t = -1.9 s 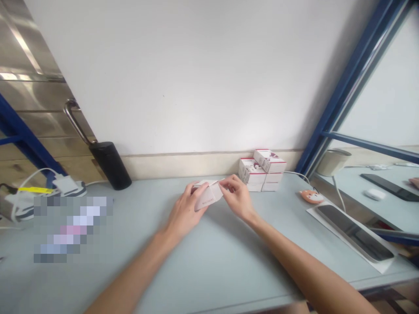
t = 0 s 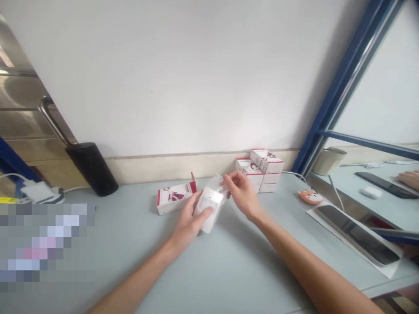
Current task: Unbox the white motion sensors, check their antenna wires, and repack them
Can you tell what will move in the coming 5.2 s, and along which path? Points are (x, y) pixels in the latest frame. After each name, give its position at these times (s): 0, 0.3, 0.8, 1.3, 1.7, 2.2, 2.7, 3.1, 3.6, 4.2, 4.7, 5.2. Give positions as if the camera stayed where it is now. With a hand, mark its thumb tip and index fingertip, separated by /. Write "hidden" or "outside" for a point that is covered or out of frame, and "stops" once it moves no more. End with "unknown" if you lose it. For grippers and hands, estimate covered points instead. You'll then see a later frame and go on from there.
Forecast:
white motion sensor: (209, 209) (206, 216) (197, 213) (196, 210) (200, 207) (200, 211) (201, 212) (204, 211) (201, 211) (210, 222) (207, 224) (206, 224)
clear plastic sleeve bag: (213, 199) (217, 196) (221, 180) (219, 188) stops
left hand: (214, 206)/(207, 191) (207, 199)/(214, 200) (200, 199)/(201, 195) (193, 196)/(202, 193) (194, 200)/(200, 189) (194, 206)/(210, 199) (196, 204)/(209, 198) (199, 205)/(209, 195) (192, 203)/(209, 202) (200, 213)/(217, 215) (199, 217)/(215, 215) (196, 217)/(215, 214)
right hand: (223, 174)/(228, 184) (230, 170)/(232, 179) (222, 184)/(222, 183) (211, 188)/(208, 194) (212, 188)/(208, 188) (213, 190)/(215, 203) (213, 191)/(216, 203) (214, 189)/(218, 201) (241, 163)/(242, 175) (262, 155)/(261, 167) (285, 149)/(281, 159) (283, 154)/(279, 158)

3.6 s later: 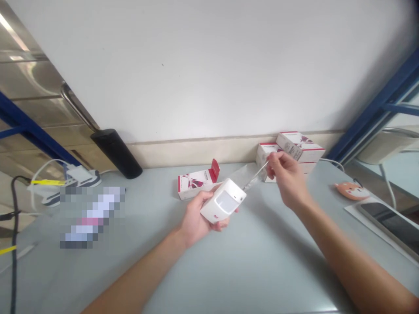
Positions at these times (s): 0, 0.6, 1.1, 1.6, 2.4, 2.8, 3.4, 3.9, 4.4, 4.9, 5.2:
white motion sensor: (223, 201) (231, 211) (229, 214) (228, 213) (227, 211) (226, 211) (221, 205) (218, 203) (218, 201) (222, 202) (224, 202)
left hand: (214, 193)/(231, 191) (222, 204)/(239, 205) (221, 208)/(237, 206) (218, 208)/(237, 205) (218, 206)/(236, 204) (217, 207)/(235, 203) (213, 200)/(229, 199) (213, 198)/(229, 195) (213, 195)/(230, 194) (218, 197)/(231, 195) (219, 197)/(232, 194)
right hand: (272, 152)/(269, 165) (297, 141)/(293, 155) (331, 133)/(323, 146) (329, 140)/(320, 144) (312, 153)/(313, 144) (286, 164)/(291, 152) (256, 183)/(247, 173) (243, 188)/(234, 185) (236, 186)/(233, 189) (236, 185)/(236, 191) (237, 183)/(242, 192)

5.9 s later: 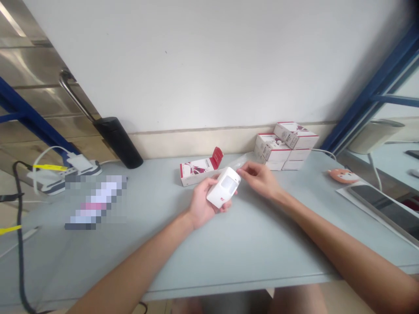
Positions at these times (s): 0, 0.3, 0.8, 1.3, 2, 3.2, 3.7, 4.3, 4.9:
clear plastic sleeve bag: (238, 162) (238, 162) (240, 165) (252, 156) (255, 153) (240, 160) (240, 163) (240, 159) (238, 156)
left hand: (220, 181)/(232, 182) (218, 179)/(228, 178) (217, 178)/(218, 171) (216, 180)/(219, 170) (220, 183)/(224, 174) (220, 176)/(227, 163) (222, 177)/(227, 164) (219, 176)/(227, 172) (214, 171)/(227, 169)
right hand: (238, 169)/(244, 177) (242, 170)/(236, 170) (247, 166)/(243, 166) (262, 154)/(259, 153) (266, 154)/(257, 152) (252, 160)/(249, 161) (237, 167)/(237, 171) (237, 172)/(229, 176) (235, 176)/(227, 178)

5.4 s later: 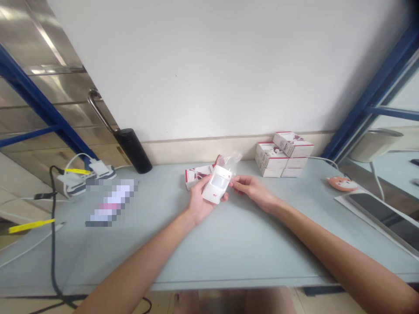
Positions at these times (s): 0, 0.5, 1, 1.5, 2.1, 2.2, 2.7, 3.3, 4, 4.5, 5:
white motion sensor: (217, 185) (226, 184) (232, 184) (231, 184) (230, 184) (230, 184) (231, 186) (232, 182) (232, 182) (230, 183) (233, 186)
clear plastic sleeve bag: (228, 164) (233, 163) (235, 161) (237, 161) (237, 158) (238, 158) (238, 163) (233, 176) (232, 182) (232, 178) (233, 185)
left hand: (213, 174)/(224, 175) (225, 179)/(226, 175) (233, 186)/(230, 174) (232, 187)/(227, 174) (229, 183)/(227, 171) (228, 183)/(226, 170) (225, 182)/(229, 176) (230, 189)/(227, 172) (231, 187)/(223, 172) (236, 194)/(228, 175) (238, 202)/(233, 183)
right hand: (230, 182)/(230, 189) (234, 181)/(230, 177) (239, 178)/(233, 171) (236, 189)/(230, 179) (237, 180)/(233, 170) (237, 180)/(235, 170) (236, 187)/(229, 172) (234, 199)/(230, 187) (234, 188)/(228, 179) (241, 174)/(232, 173) (235, 200)/(228, 188)

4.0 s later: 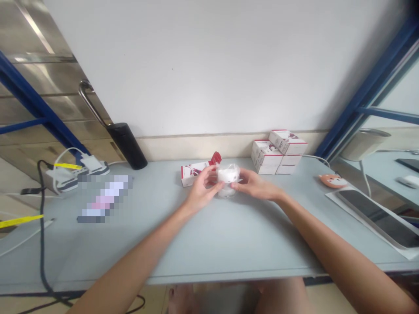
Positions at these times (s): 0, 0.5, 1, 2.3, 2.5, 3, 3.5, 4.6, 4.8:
white motion sensor: (227, 179) (226, 180) (229, 182) (204, 173) (208, 174) (219, 171) (224, 177) (229, 175) (224, 176)
clear plastic sleeve bag: (228, 179) (227, 175) (229, 182) (211, 175) (213, 175) (219, 171) (225, 176) (229, 175) (224, 176)
left hand: (227, 183)/(219, 169) (231, 191)/(223, 171) (233, 198)/(229, 180) (203, 165)/(195, 164) (205, 166)/(198, 163) (223, 182)/(208, 158) (224, 190)/(218, 169) (228, 179)/(226, 182) (211, 167)/(223, 181)
right hand: (230, 185)/(224, 176) (236, 170)/(227, 170) (230, 197)/(224, 184) (246, 156)/(244, 158) (229, 172)/(229, 166) (235, 167)/(241, 173) (239, 161)/(243, 170) (241, 160)/(245, 173) (238, 165)/(242, 175)

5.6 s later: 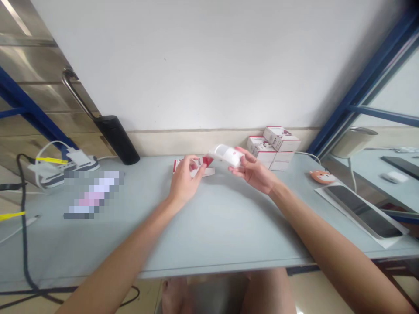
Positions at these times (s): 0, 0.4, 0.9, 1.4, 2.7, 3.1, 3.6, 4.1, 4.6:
white and red cardboard box: (193, 167) (204, 166) (219, 183) (216, 181) (214, 180) (217, 178) (214, 180) stops
white motion sensor: (228, 157) (233, 153) (226, 145) (221, 149) hidden hidden hidden hidden hidden
clear plastic sleeve bag: (225, 157) (232, 153) (225, 143) (221, 148) hidden hidden hidden hidden hidden
small bag of mounting screws: (261, 144) (261, 144) (261, 144) (261, 144) hidden (259, 145) (256, 149) (248, 160) (233, 162)
left hand: (205, 165)/(200, 162) (200, 171)/(203, 160) (210, 166)/(219, 170) (211, 168)/(219, 171) (216, 188)/(207, 167) (218, 189)/(216, 170) (216, 188)/(213, 169) (218, 190)/(205, 175) (216, 187)/(204, 174)
right hand: (239, 158)/(234, 149) (235, 157)/(238, 152) (238, 157)/(238, 156) (234, 158)/(229, 149) (254, 151)/(252, 138) (252, 154)/(254, 144) (255, 152)/(253, 147) (250, 153)/(244, 150) (236, 164)/(233, 159)

